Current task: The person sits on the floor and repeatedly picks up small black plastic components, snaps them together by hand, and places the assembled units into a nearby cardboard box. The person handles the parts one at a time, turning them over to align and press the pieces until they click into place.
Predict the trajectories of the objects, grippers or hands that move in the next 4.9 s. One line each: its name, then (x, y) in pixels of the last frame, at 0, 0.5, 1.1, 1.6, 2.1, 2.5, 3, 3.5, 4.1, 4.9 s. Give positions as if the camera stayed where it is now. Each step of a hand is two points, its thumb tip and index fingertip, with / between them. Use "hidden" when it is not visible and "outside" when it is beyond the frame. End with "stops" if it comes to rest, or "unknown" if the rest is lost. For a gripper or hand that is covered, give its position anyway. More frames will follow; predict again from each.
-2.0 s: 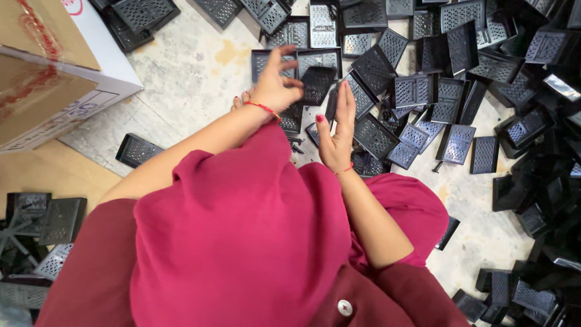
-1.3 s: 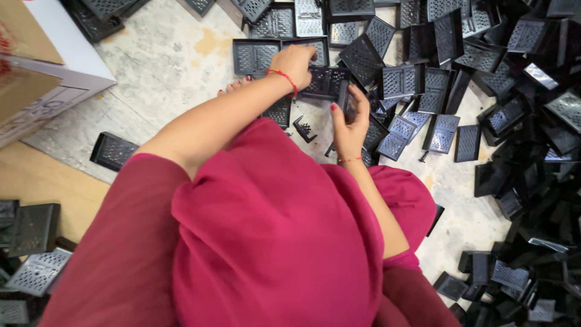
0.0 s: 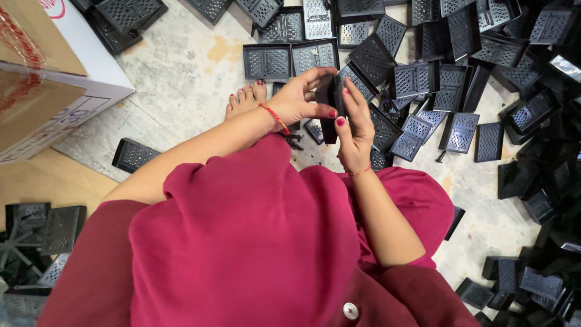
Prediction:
black perforated plastic tray: (340, 95) (336, 99) (328, 84) hidden hidden hidden hidden hidden hidden hidden
black perforated plastic tray: (327, 103) (328, 101) (320, 88) hidden hidden hidden hidden hidden hidden hidden
black perforated plastic tray: (279, 90) (279, 90) (279, 90) (279, 90) (279, 90) (309, 83) (294, 60) (273, 42) (342, 95) (355, 92)
left hand: (331, 112)/(336, 72) (330, 111)/(337, 71) (306, 71)/(313, 55) (251, 98)/(246, 85) unknown
right hand: (338, 117)/(342, 91) (337, 117)/(338, 87) (339, 112)/(348, 91) (354, 98)/(355, 85) (290, 137)/(290, 117) (312, 119)/(315, 116) (337, 63)/(350, 28) unknown

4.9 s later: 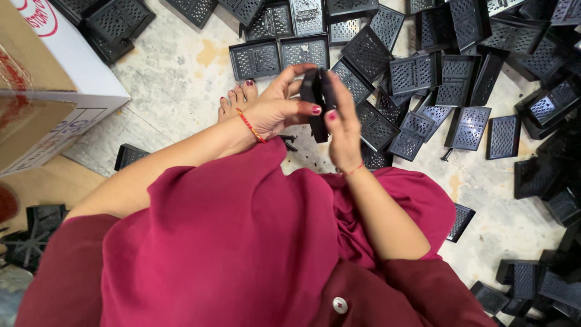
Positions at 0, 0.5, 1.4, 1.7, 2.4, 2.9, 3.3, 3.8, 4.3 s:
black perforated plastic tray: (313, 104) (120, 175) hidden hidden hidden hidden hidden hidden hidden
black perforated plastic tray: (328, 94) (348, 90) (341, 97) (332, 91) (317, 94) (315, 95) (308, 91) (303, 101) hidden
black perforated plastic tray: (192, 10) (192, 10) (196, 1) (271, 30) (302, 99) (304, 96) (298, 95) (296, 108) hidden
left hand: (313, 107)/(313, 67) (137, 188)/(114, 162) (220, 22)/(220, 12) (266, 48)/(264, 29) (306, 97)/(308, 59) (311, 112)/(315, 67) (297, 88)/(299, 59) (284, 66)/(280, 72) (123, 63)/(100, 36)
right hand: (333, 110)/(337, 76) (362, 85)/(361, 64) (350, 100)/(348, 73) (343, 87)/(339, 66) (324, 110)/(324, 83) (319, 118)/(317, 87) (306, 124)/(315, 93) (307, 124)/(309, 102) (351, 93)/(366, 72)

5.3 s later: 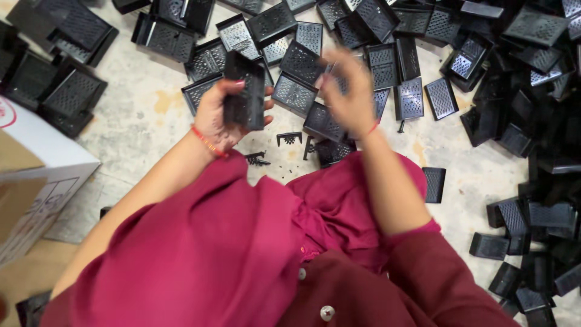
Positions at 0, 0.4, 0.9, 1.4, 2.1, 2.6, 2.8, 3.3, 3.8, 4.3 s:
black perforated plastic tray: (243, 91) (223, 105) (267, 90) (263, 95) (254, 90) (105, 91) hidden hidden hidden hidden
black perforated plastic tray: hidden (388, 50) (289, 80) (273, 92) (260, 84) (110, 84) hidden hidden hidden hidden
black perforated plastic tray: hidden hidden (314, 63) (314, 63) (314, 63) (314, 63) (314, 63) (308, 46) (206, 105) (212, 105)
black perforated plastic tray: hidden hidden (342, 41) (342, 41) (342, 41) (342, 41) (342, 41) (342, 41) (337, 46) (326, 49)
left hand: (240, 84)/(259, 85) (198, 83)/(238, 90) (266, 106)/(253, 58) (267, 117)/(261, 67) (234, 83)/(241, 63) (203, 110)/(191, 96) (212, 125)/(204, 115) (233, 99)/(213, 51) (178, 91)/(214, 76) (226, 98)/(222, 70)
right hand: (326, 81)/(330, 63) (381, 54)/(402, 30) (302, 87)/(296, 54) (280, 115)/(271, 82) (288, 112)/(290, 90) (276, 125)/(275, 106) (318, 81)/(323, 65) (319, 76)/(317, 71) (348, 60)/(341, 23) (329, 60)/(325, 26)

